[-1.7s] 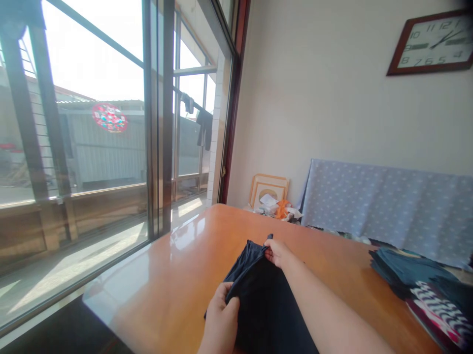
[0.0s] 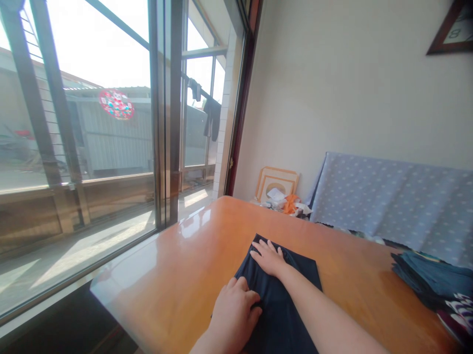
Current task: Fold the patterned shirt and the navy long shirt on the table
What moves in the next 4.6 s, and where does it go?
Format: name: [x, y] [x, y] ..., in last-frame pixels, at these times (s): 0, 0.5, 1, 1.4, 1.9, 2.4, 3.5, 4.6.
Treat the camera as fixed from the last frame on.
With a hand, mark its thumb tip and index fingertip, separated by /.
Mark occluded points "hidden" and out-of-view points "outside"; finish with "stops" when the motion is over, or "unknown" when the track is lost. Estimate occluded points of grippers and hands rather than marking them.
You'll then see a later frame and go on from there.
navy long shirt: [275, 300] [283, 302] [288, 311] [287, 309] [292, 312] outside [312, 309] [304, 307]
left hand: [258, 310]/[262, 310] [258, 304]/[259, 303] [256, 300]/[258, 299] [242, 290]/[232, 288] [242, 292]/[235, 295] [262, 353]/[264, 348] [292, 267]/[288, 259] [275, 250]/[275, 250]
right hand: [253, 253]/[253, 244] [285, 249]/[281, 247] [322, 289]/[317, 282] outside outside outside [334, 277]/[330, 274] [342, 279]/[341, 282]

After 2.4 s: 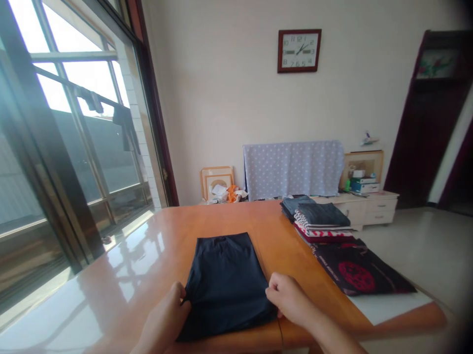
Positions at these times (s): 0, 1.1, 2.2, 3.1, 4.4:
navy long shirt: [225, 283] [229, 261] [225, 263] [225, 269] [222, 287]
left hand: [181, 303]/[182, 300] [212, 241]/[212, 237] [202, 236]/[203, 236] [199, 251]/[203, 248] [171, 318]/[176, 301]
right hand: [269, 294]/[271, 297] [242, 234]/[240, 234] [248, 233]/[247, 235] [243, 234]/[242, 236] [270, 325]/[258, 320]

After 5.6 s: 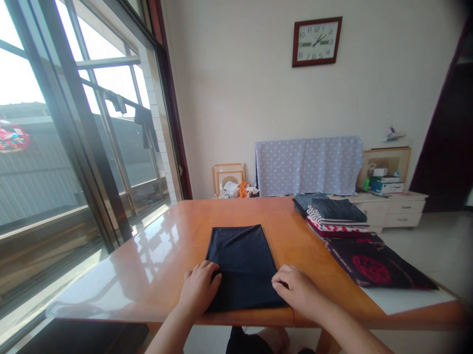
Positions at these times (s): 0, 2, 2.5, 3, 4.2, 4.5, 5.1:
navy long shirt: [241, 265] [239, 266] [238, 267] [241, 270] [255, 262] stops
left hand: [217, 274]/[219, 271] [215, 248]/[214, 244] [211, 253]/[214, 245] [207, 253]/[212, 250] [222, 271]/[225, 273] [229, 250]/[231, 242] [227, 254]/[233, 244]
right hand: [278, 284]/[275, 290] [263, 239]/[264, 242] [268, 252]/[263, 238] [277, 246]/[270, 245] [295, 268]/[291, 268] [286, 248]/[281, 240] [284, 254]/[278, 251]

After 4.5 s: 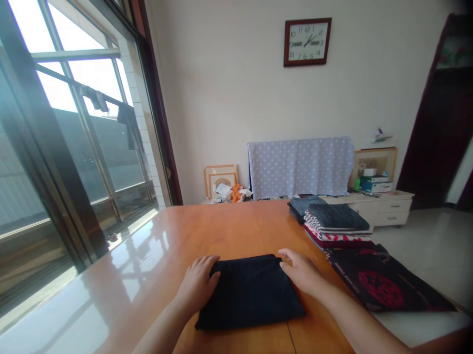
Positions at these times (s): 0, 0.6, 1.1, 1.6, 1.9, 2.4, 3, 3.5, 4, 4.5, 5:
left hand: [218, 273]/[220, 260] [215, 277]/[223, 262] [224, 271]/[227, 271] [234, 275]/[246, 256] [230, 270]/[232, 267] [225, 270]/[223, 265] [217, 259]/[217, 254] [245, 281]/[238, 266] [243, 284]/[236, 266] [240, 286]/[237, 268] [238, 289]/[238, 272]
right hand: [283, 265]/[278, 255] [282, 273]/[275, 269] [282, 268]/[277, 264] [279, 265]/[275, 264] [279, 262]/[275, 260] [278, 259]/[274, 257] [276, 249]/[274, 245] [251, 279]/[253, 260] [253, 277]/[257, 257] [259, 278]/[262, 256] [272, 280]/[279, 258]

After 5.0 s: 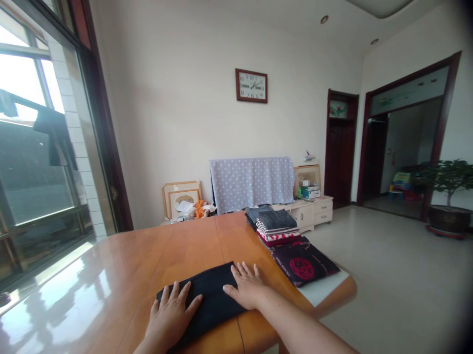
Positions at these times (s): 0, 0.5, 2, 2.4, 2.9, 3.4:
navy long shirt: [210, 297] [210, 297] [200, 307] [198, 307] stops
left hand: [194, 306]/[195, 289] [162, 302]/[160, 295] [192, 336]/[200, 331] [216, 331]/[221, 326] [218, 331]/[221, 323] [214, 329]/[218, 316]
right hand: [226, 286]/[234, 266] [246, 290]/[252, 273] [240, 284]/[246, 288] [234, 291]/[239, 284] [229, 292]/[232, 288] unknown

